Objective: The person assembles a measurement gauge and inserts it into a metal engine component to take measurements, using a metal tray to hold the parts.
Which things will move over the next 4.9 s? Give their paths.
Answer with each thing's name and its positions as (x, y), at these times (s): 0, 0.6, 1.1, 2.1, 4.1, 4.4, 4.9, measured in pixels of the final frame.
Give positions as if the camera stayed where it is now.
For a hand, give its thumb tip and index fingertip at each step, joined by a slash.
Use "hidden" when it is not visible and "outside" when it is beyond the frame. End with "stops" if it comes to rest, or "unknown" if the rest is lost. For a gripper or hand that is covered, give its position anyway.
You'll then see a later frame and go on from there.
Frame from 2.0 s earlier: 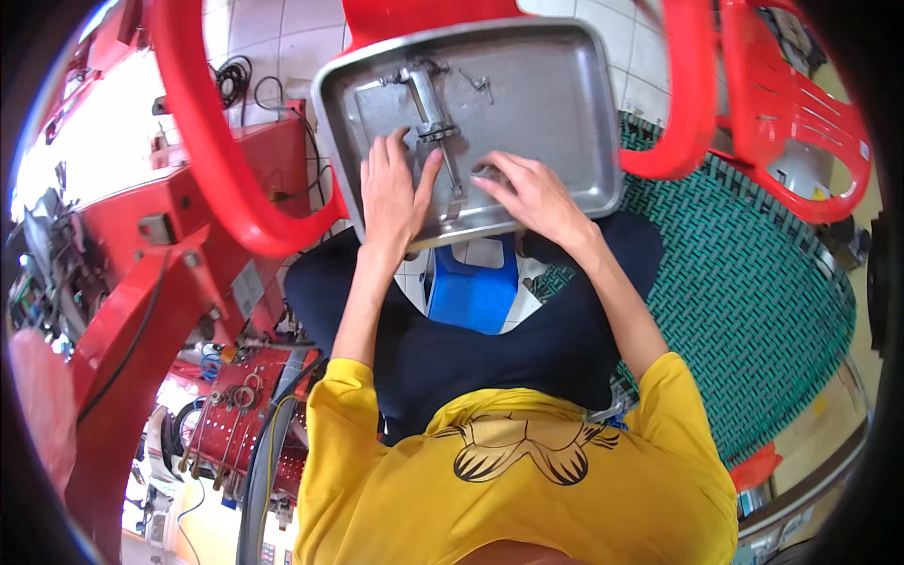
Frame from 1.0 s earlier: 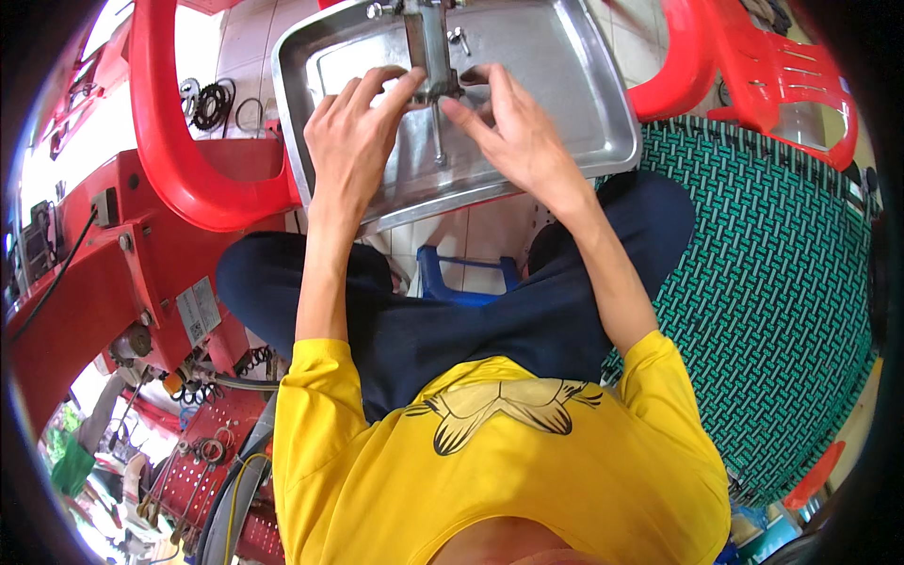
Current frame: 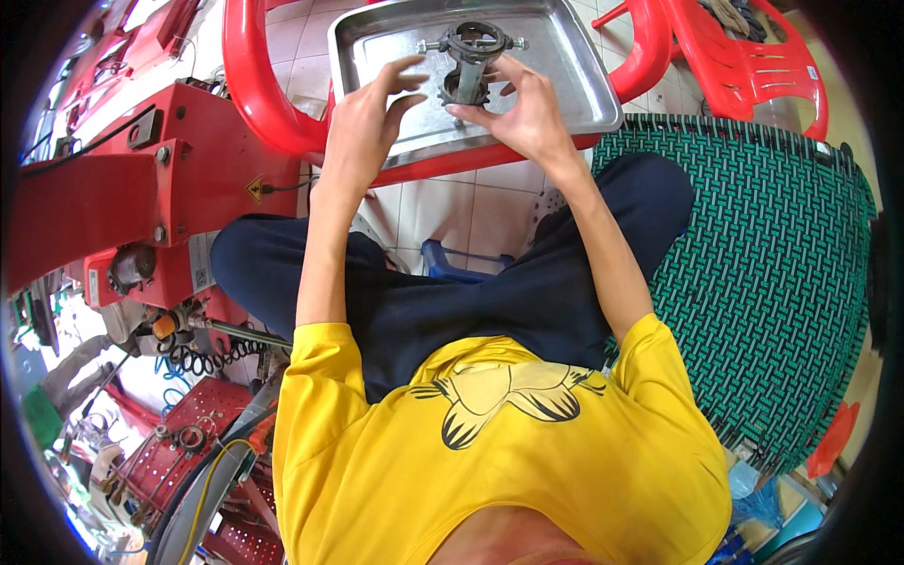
cylindrical metal puller tool: (472, 64) (470, 64) (428, 59) (477, 67) (472, 79) stops
silver hex bolt: (517, 44) (506, 39) (452, 25) (508, 57) (508, 66) stops
silver hex bolt: (429, 47) (431, 62) (386, 79) (424, 82) (416, 92) stops
rectangular steel tray: (470, 73) (470, 73) (480, 75) (474, 92) stops
left hand: (422, 98)/(418, 58) (492, 89)/(464, 49) (458, 66)/(429, 38) (504, 103)/(490, 47) (529, 113)/(488, 70) (530, 110)/(487, 71) (524, 108)/(479, 69)
right hand: (449, 109)/(465, 61) (471, 130)/(482, 63) (506, 157)/(490, 147) (521, 72)/(516, 41) (513, 68)/(513, 62) (525, 58)/(524, 58) (512, 80)/(510, 51)

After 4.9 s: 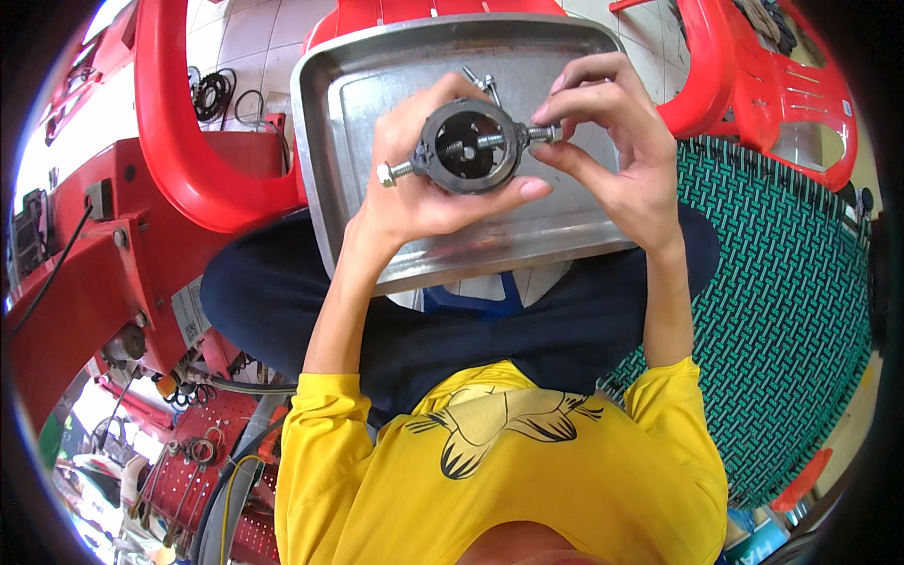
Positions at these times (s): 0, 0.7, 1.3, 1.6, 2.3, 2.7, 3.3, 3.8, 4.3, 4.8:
cylindrical metal puller tool: (469, 145) (466, 145) (465, 167) (468, 195) (472, 190) (497, 196) (490, 189) (475, 173) (474, 160) (486, 170)
silver hex bolt: (527, 136) (529, 131) (528, 148) (536, 179) (544, 187) (562, 192) (548, 182) (544, 162) (542, 153) (554, 162)
silver hex bolt: (395, 171) (396, 170) (403, 196) (403, 218) (402, 208) (429, 208) (428, 205) (413, 193) (412, 178) (419, 188)
left hand: (543, 195)/(486, 127) (539, 193)/(487, 129) (537, 212)/(491, 144) (534, 255)/(494, 175) (537, 257)/(495, 177) (552, 259)/(515, 175) (544, 237)/(504, 170) (538, 217)/(491, 159) (540, 198)/(491, 152) (544, 202)/(497, 160)
right hand: (532, 159)/(535, 117) (541, 142)/(539, 114) (537, 154)/(548, 122) (538, 194)/(552, 169) (558, 217)/(553, 167) (567, 184)/(569, 168) (545, 186)/(558, 170) (528, 182)/(551, 150) (563, 154)/(573, 137) (547, 167)/(560, 139)

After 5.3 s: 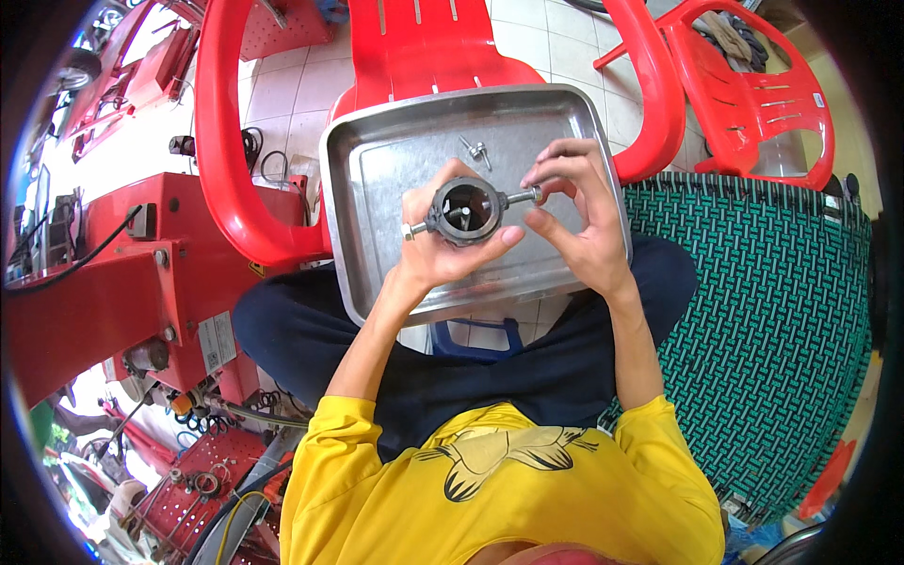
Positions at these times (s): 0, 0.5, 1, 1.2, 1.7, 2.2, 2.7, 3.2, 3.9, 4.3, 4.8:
cylindrical metal puller tool: (465, 210) (467, 205) (489, 210) (482, 208) (472, 213) (478, 271) (487, 260) (490, 260) (470, 250) (482, 241) (480, 242)
silver hex bolt: (520, 196) (523, 191) (542, 199) (537, 195) (532, 206) (533, 252) (542, 249) (539, 251) (526, 241) (540, 233) (529, 230)
silver hex bolt: (415, 229) (417, 226) (435, 227) (427, 228) (421, 225) (435, 291) (442, 272) (447, 273) (427, 261) (437, 251) (438, 259)
left hand: (521, 234)/(480, 202) (524, 229)/(479, 203) (536, 239)/(492, 203) (536, 239)/(492, 199) (520, 247)/(487, 213) (525, 293)/(508, 250) (521, 285)/(512, 242) (526, 281)/(512, 242) (509, 275)/(493, 237) (519, 264)/(499, 233) (521, 259)/(498, 231)
right hand: (531, 201)/(532, 184) (543, 178)/(534, 183) (555, 180)/(542, 183) (533, 199)/(535, 187) (530, 212)/(536, 200) (529, 261)/(534, 247) (545, 250)/(539, 242) (542, 243)/(546, 234) (536, 241)/(545, 231) (545, 230)/(549, 220) (527, 232)/(532, 227)

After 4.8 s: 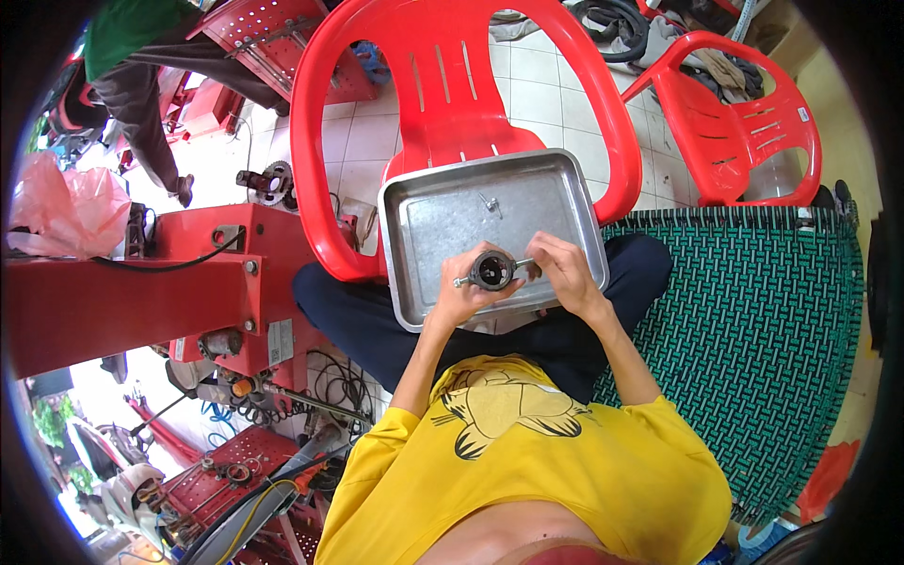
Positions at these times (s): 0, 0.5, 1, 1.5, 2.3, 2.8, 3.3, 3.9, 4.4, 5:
cylindrical metal puller tool: (492, 270) (498, 270) (487, 267) (491, 229) (495, 233) (494, 220) (487, 220) stops
silver hex bolt: (525, 261) (526, 261) (524, 254) (526, 220) (526, 228) (524, 214) (528, 208) stops
silver hex bolt: (462, 281) (467, 279) (458, 278) (463, 239) (466, 241) (464, 229) (458, 231) stops
left hand: (520, 282)/(504, 262) (522, 284)/(506, 263) (517, 278)/(500, 257) (518, 249)/(504, 224) (523, 250)/(504, 230) (519, 235)/(500, 219) (518, 234)/(497, 220) (515, 238)/(494, 222) stops
right hand: (523, 263)/(528, 260) (532, 259)/(537, 254) (525, 255)/(528, 255) (528, 211)/(526, 216) (522, 216)/(530, 228) (516, 199)/(521, 192) (514, 205)/(515, 207) (526, 203)/(522, 215) (504, 215)/(507, 213) (511, 206)/(514, 192)

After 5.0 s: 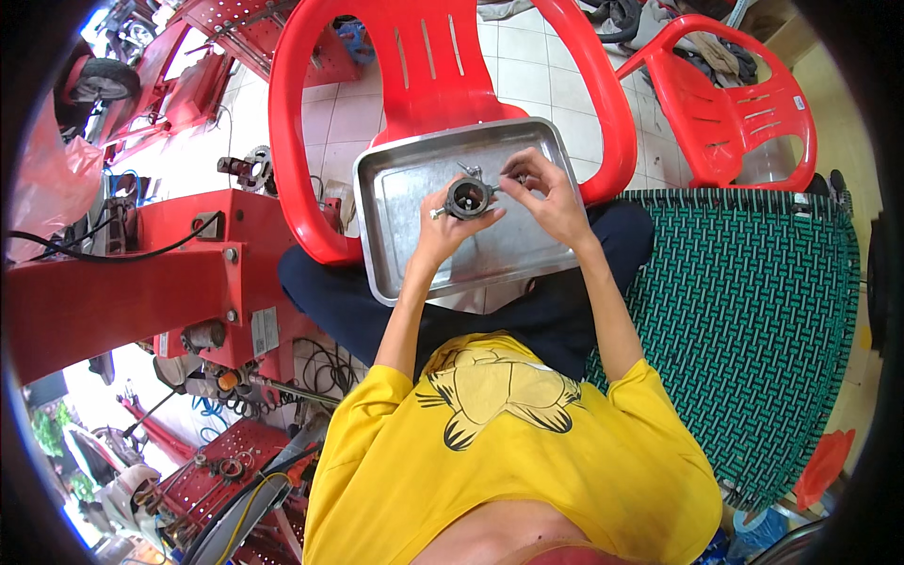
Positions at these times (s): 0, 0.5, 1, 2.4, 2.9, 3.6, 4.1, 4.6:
cylindrical metal puller tool: (468, 198) (466, 198) (452, 208) (476, 187) (462, 185) (458, 181) (460, 178) (467, 188)
silver hex bolt: (513, 182) (515, 195) (473, 158) stops
silver hex bolt: (438, 212) (443, 222) (442, 239) hidden (497, 180) (490, 171) (493, 169) (500, 181)
left hand: (500, 214)/(481, 198) (501, 211)/(473, 196) (494, 215)/(459, 175) (504, 211)/(480, 181) (493, 208)/(475, 184) (492, 199)/(474, 181) (493, 196)/(475, 181) (496, 207)/(477, 186)
right hand: (500, 183)/(503, 169) (499, 193)/(500, 183) (499, 229)/(508, 206) (497, 181)/(498, 173) (496, 187)/(500, 171) (496, 169)/(493, 171) (492, 174)/(495, 164) (493, 172)/(499, 165)

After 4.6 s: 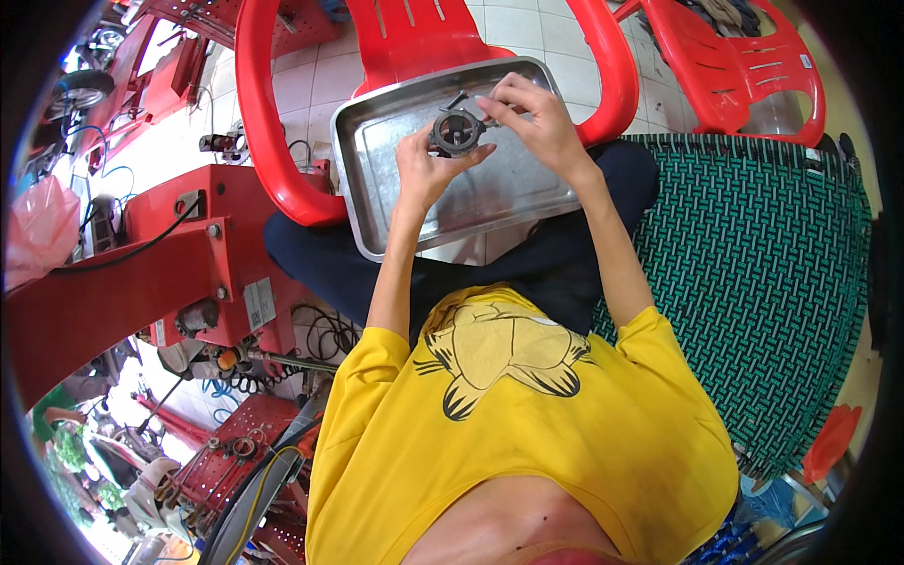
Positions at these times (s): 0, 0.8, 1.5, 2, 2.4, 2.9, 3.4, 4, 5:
right hand: (480, 113)/(487, 105) (489, 116)/(495, 109) (483, 121)/(486, 111) (488, 123)/(493, 112) (488, 127)/(493, 118) (488, 127)/(494, 119) (487, 129)/(494, 112) (499, 112)/(497, 116) (484, 114)/(487, 123)

